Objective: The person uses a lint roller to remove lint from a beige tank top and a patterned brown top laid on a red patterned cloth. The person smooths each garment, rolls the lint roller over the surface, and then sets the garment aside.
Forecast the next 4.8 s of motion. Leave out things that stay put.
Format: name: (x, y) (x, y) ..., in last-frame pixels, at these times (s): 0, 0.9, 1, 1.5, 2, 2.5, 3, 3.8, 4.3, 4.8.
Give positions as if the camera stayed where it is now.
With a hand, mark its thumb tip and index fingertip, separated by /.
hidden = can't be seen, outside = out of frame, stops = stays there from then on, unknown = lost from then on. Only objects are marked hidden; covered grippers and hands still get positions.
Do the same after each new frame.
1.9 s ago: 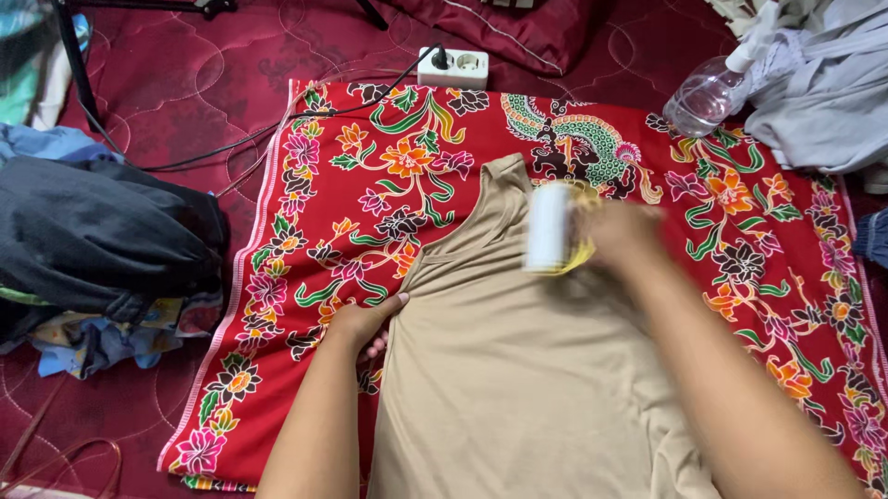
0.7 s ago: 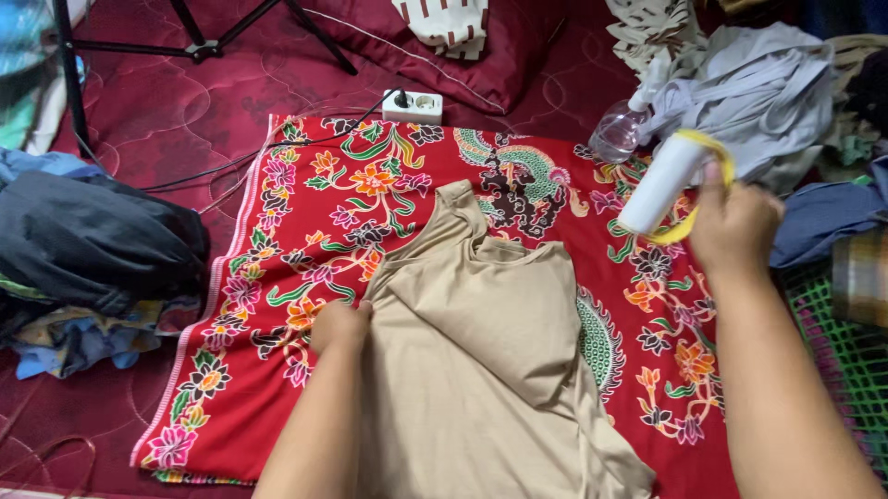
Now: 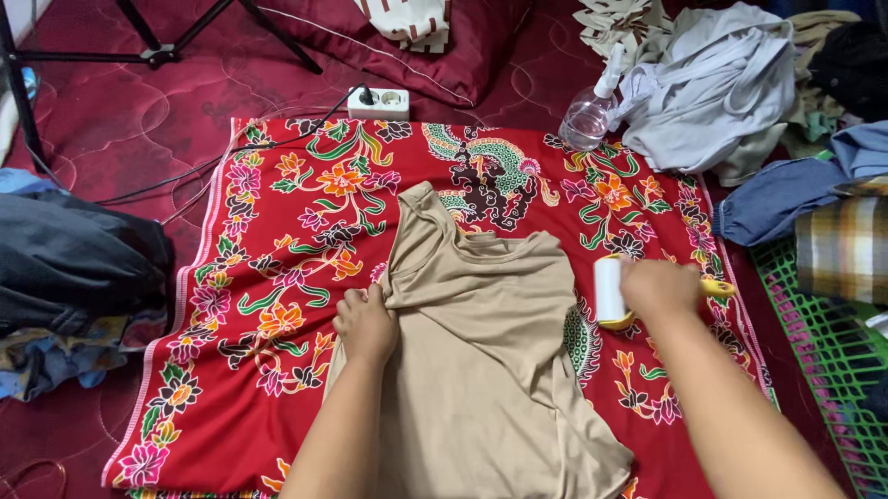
yellow-handled lint roller: (635, 290) (666, 420) (666, 420) (666, 420) (666, 420) (666, 420) (642, 399) (643, 371) stops
beige tank top: (479, 360) (474, 410) (456, 398) (233, 285) outside stops
red dragon-patterned cloth: (375, 263) (375, 263) (375, 263) (375, 263) (488, 301) (491, 305) (465, 313) (454, 311) (473, 313) (454, 324)
left hand: (393, 310)/(378, 291) (400, 340)/(407, 305) (402, 322)/(424, 277) (178, 286)/(176, 230) (204, 384)/(165, 382) (155, 425)/(136, 411) outside/(452, 490) outside (503, 373)/(481, 328) (266, 386)/(209, 371)
right hand: (624, 257)/(639, 285) (509, 383)/(531, 295) (447, 348)/(454, 296) (219, 412)/(192, 321) (401, 345)/(402, 304) (539, 364)/(530, 327) (638, 419)/(613, 349) (736, 409)/(759, 402) (720, 382)/(728, 342) (638, 338)/(644, 312)

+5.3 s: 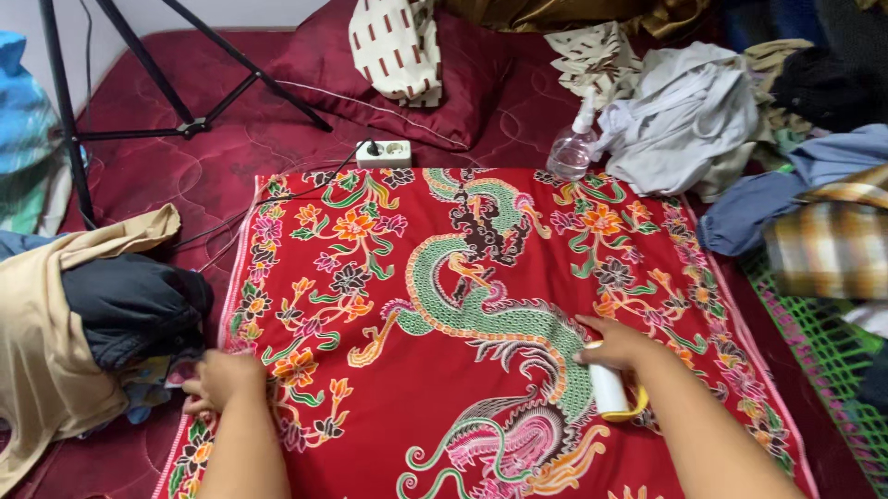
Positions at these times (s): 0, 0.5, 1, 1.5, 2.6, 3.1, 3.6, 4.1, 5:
brown plaid garment: (832, 243) (832, 243) (832, 243) (832, 243) (788, 258) (758, 302) (689, 263) (701, 307) (734, 266)
left hand: (262, 349)/(215, 358) (373, 326)/(350, 298) (318, 366)/(272, 354) (658, 350)/(631, 292) (852, 250)/(860, 217) (875, 255)/(867, 249) (780, 227)/(775, 218) (847, 260)/(848, 248) (800, 228)/(775, 218)
right hand: (577, 359)/(578, 313) (576, 356)/(571, 309) (615, 333)/(613, 302) outside outside outside outside (824, 319)/(814, 254) (876, 283)/outside

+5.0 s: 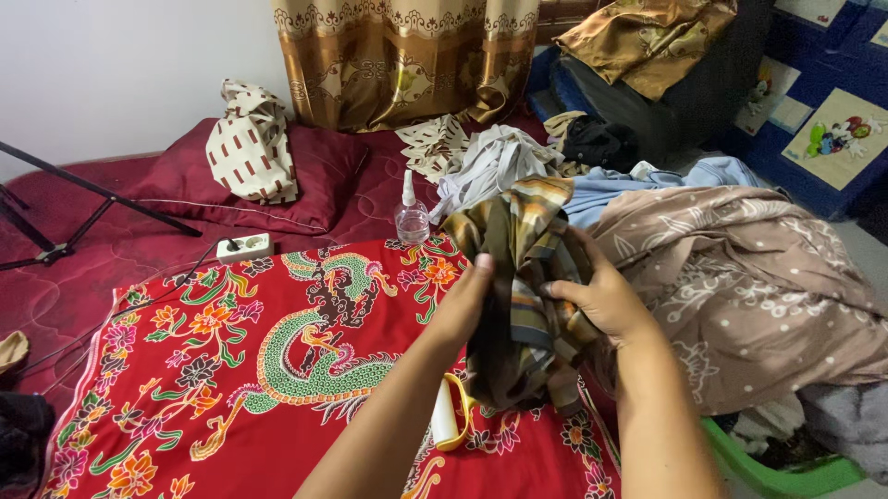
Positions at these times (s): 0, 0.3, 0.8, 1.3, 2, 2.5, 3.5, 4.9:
brown plaid garment: (527, 291) (527, 271) (497, 311) (493, 173) (469, 179) stops
brown top with white pattern: (735, 291) (735, 291) (735, 291) (735, 291) (709, 281) (368, 252) (164, 469) (208, 421)
left hand: (484, 258)/(498, 252) (420, 341)/(395, 340) (414, 391)/(399, 383) (417, 390)/(406, 380) (505, 345)/(465, 296) (374, 249)/(383, 226) (242, 396)/(243, 341) (48, 354)/(50, 330)
right hand: (548, 288)/(562, 228) (554, 260)/(570, 219) (505, 288)/(524, 247) (548, 143)/(580, 116) (583, 205)/(583, 203) (457, 289)/(461, 265) (228, 356)/(238, 331) (371, 294)/(420, 303)

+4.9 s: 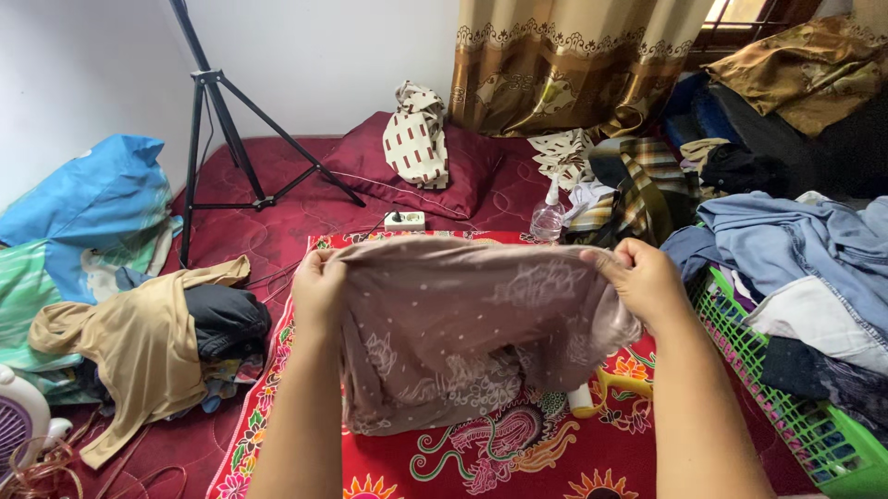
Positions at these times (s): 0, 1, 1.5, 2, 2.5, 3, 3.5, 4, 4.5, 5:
brown top with white pattern: (465, 326) (452, 355) (455, 353) (465, 349) (487, 338) (504, 328) (505, 318) (488, 326) (499, 334) (505, 318)
left hand: (344, 264)/(341, 249) (504, 322)/(503, 315) (463, 289)/(469, 280) (476, 292)/(468, 287) (431, 315)/(424, 300) (411, 284)/(410, 283) (347, 299)/(335, 279) (390, 289)/(392, 266) (311, 287)/(309, 280) (311, 250)/(309, 248)
right hand: (584, 259)/(622, 273) (543, 243)/(579, 255) (552, 291)/(546, 280) (527, 265)/(528, 257) (579, 243)/(566, 236) (671, 212)/(659, 211) (676, 227)/(686, 200) (554, 283)/(525, 250) (629, 255)/(617, 240) (670, 249)/(665, 255)

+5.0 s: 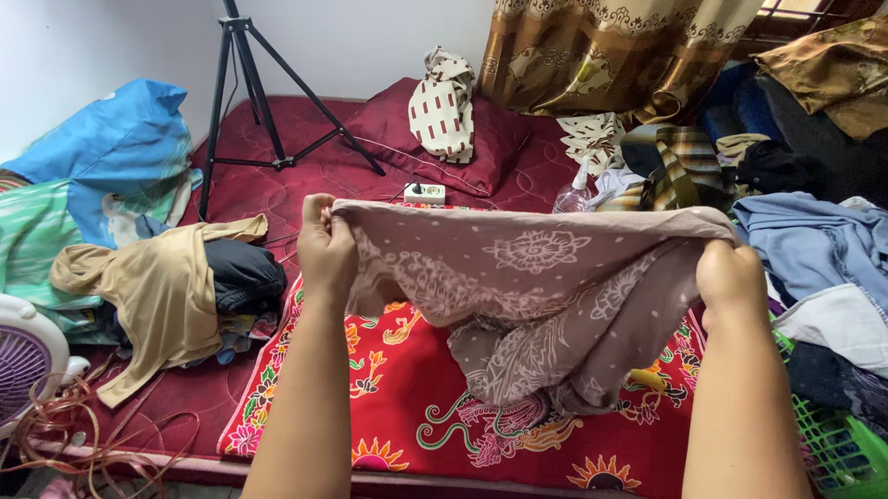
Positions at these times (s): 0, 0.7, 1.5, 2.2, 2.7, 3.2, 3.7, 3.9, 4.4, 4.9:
brown top with white pattern: (534, 298) (537, 302) (493, 331) (481, 346) (467, 360) (470, 352) (463, 368) (452, 378) (445, 368) (459, 351)
left hand: (341, 208)/(339, 206) (323, 209)/(320, 205) (385, 261)/(392, 265) (415, 345)/(415, 347) (390, 358)/(394, 371) (344, 280)/(356, 279) (333, 291)/(348, 298) (312, 268)/(327, 272) (334, 256)/(349, 251) (353, 290)/(349, 292)
right hand: (714, 245)/(706, 251) (686, 248)/(665, 244) (554, 334)/(525, 304) (551, 362)/(557, 333) (522, 365)/(534, 364) (560, 271)/(544, 274) (549, 327)/(537, 345) (551, 298)/(540, 315) (475, 341)/(467, 341) (547, 304)/(540, 315)

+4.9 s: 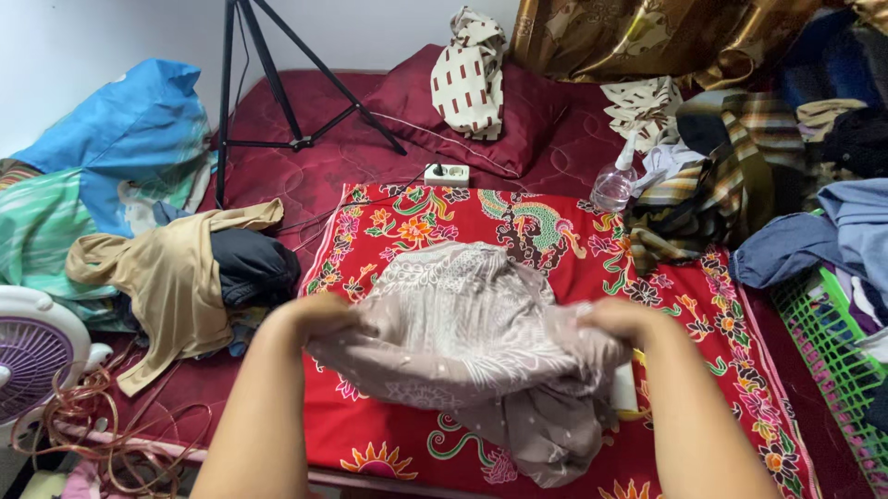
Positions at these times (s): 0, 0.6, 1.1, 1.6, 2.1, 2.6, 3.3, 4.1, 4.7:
brown top with white pattern: (479, 347) (502, 315) (502, 290) (502, 291) (529, 245) (489, 307) (498, 344) (500, 329) (508, 275)
left hand: (365, 282)/(363, 283) (456, 354)/(419, 324) (358, 247)/(352, 226) (432, 353)/(396, 318) (383, 211)/(384, 203) (340, 262)/(328, 256) (376, 314)/(375, 319) (394, 260)/(373, 271) (417, 204)/(397, 187)
right hand: (579, 298)/(572, 307) (546, 359)/(547, 323) (645, 267)/(649, 246) (580, 362)/(599, 318) (720, 232)/(726, 218) (661, 281)/(666, 262) (592, 368)/(609, 323) (570, 286)/(624, 272) (601, 204)/(626, 184)

